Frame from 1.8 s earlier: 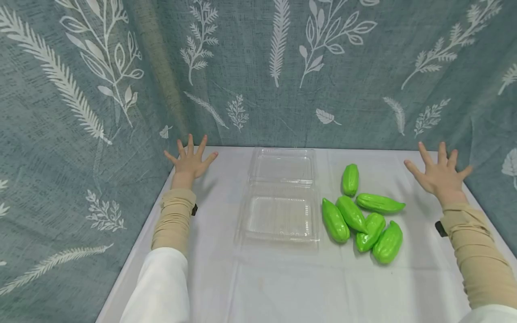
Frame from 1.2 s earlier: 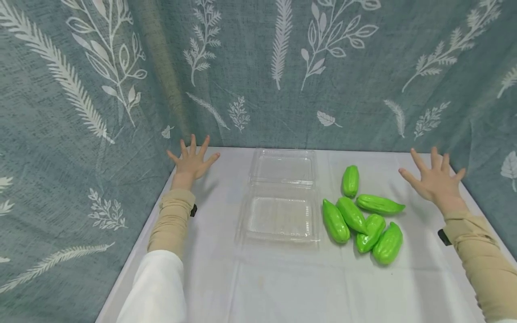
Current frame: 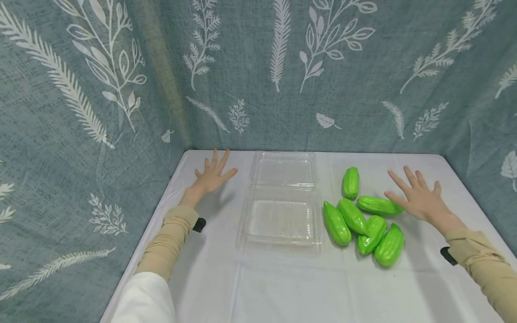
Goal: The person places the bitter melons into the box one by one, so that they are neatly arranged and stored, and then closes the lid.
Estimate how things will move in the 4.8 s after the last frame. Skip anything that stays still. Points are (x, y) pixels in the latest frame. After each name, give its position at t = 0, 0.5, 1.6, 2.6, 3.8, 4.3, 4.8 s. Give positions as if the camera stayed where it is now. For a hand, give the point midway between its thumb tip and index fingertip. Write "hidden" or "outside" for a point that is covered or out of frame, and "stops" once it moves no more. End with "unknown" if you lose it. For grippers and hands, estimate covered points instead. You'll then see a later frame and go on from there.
green bitter melon: (379, 205) (379, 205) (379, 205) (378, 205) (382, 198) (386, 194) (386, 189)
left hand: (223, 159) (236, 164) (251, 185) (249, 189) stops
right hand: (373, 180) (368, 187) (365, 196) (363, 202) (369, 195) (372, 188) (375, 182)

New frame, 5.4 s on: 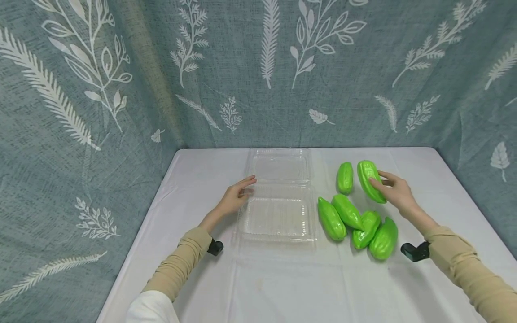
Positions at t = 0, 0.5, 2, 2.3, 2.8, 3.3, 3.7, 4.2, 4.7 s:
green bitter melon: (371, 181) (361, 179) (318, 181) (308, 182) (296, 189) (283, 197) (276, 203) (268, 207) (262, 210)
right hand: (360, 174) (350, 172) (310, 174) (300, 176) (288, 183) (273, 191) (267, 196) (260, 201) (255, 204)

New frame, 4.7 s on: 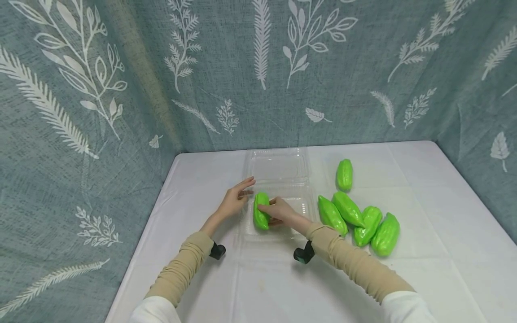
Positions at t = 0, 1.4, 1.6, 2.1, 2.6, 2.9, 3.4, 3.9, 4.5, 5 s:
right hand: (254, 204) (251, 206) (252, 205) (254, 203) (258, 198) (259, 196) (262, 194) (268, 190) (282, 180) (297, 173)

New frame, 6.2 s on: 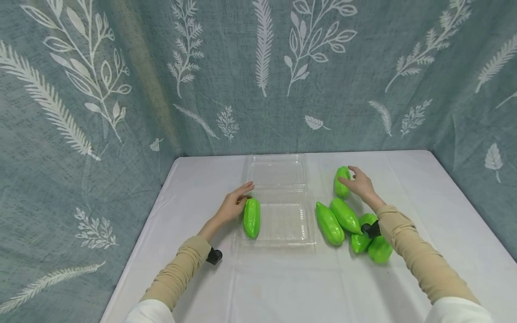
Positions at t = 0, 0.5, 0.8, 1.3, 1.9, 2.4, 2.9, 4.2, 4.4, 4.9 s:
green bitter melon: (342, 182) (342, 182) (342, 182) (342, 182) (343, 182) (346, 182) (342, 178) (354, 167) (352, 168) (344, 171)
right hand: (332, 172) (331, 176) (330, 177) (331, 178) (331, 178) (334, 177) (332, 172) (344, 161) (342, 162) (335, 165)

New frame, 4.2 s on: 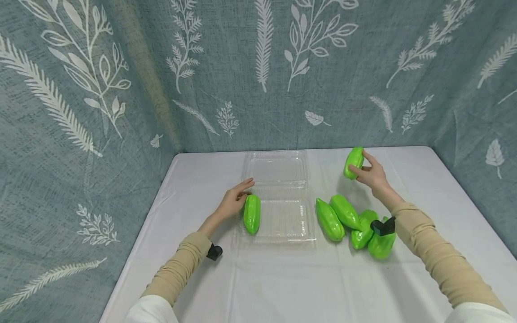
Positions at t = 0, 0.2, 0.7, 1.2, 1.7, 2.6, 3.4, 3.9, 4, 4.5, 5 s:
green bitter melon: (354, 163) (352, 164) (344, 167) (334, 167) (327, 168) (309, 180) (293, 192) (286, 199) (284, 200) (278, 207) (272, 212)
right hand: (344, 157) (342, 158) (335, 161) (326, 162) (319, 163) (299, 176) (284, 188) (277, 193) (275, 194) (268, 200) (262, 206)

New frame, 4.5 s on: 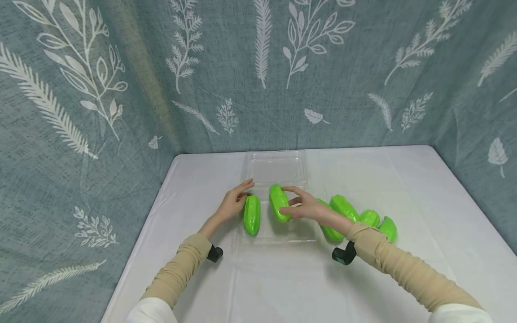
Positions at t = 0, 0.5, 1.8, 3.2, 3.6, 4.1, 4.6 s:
green bitter melon: (279, 204) (274, 209) (270, 215) stops
right hand: (270, 197) (264, 203) (260, 210) (259, 213) (260, 209) (267, 204) (276, 195)

